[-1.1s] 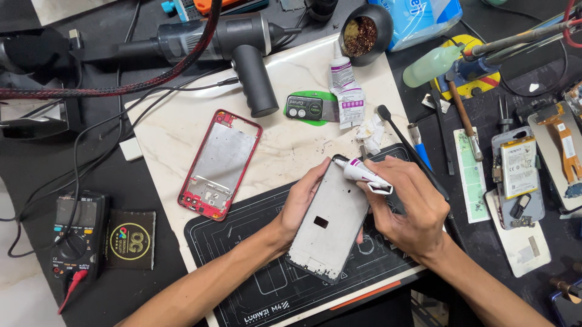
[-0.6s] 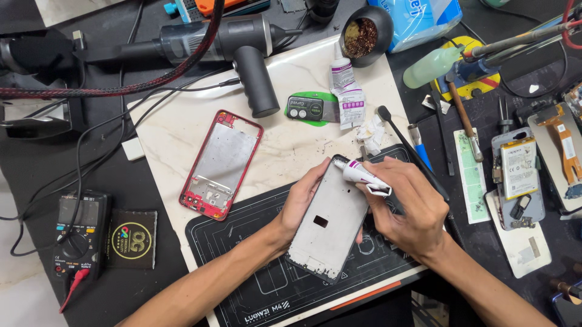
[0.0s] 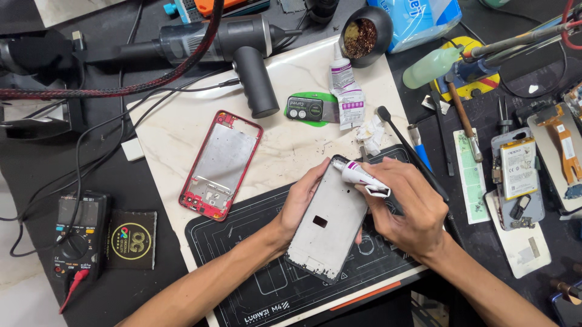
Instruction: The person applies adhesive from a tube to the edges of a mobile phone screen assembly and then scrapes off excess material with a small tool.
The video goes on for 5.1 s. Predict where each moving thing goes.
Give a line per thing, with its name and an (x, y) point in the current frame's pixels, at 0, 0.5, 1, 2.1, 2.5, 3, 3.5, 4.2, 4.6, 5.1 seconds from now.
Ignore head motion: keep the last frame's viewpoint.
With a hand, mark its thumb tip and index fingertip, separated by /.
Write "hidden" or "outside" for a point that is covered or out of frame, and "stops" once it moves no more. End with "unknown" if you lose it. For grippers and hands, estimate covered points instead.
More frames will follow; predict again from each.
white and purple adhesive tube: (363, 177) (363, 178) (362, 179) (362, 180) (361, 182) (360, 183) (358, 187) (359, 184) (358, 187) (356, 188)
right hand: (361, 183)/(369, 168) (360, 183)/(369, 167) (360, 185)/(368, 167) (358, 188)/(367, 169) (360, 188)/(367, 169) (357, 189)/(365, 171) (357, 193)/(365, 173) stops

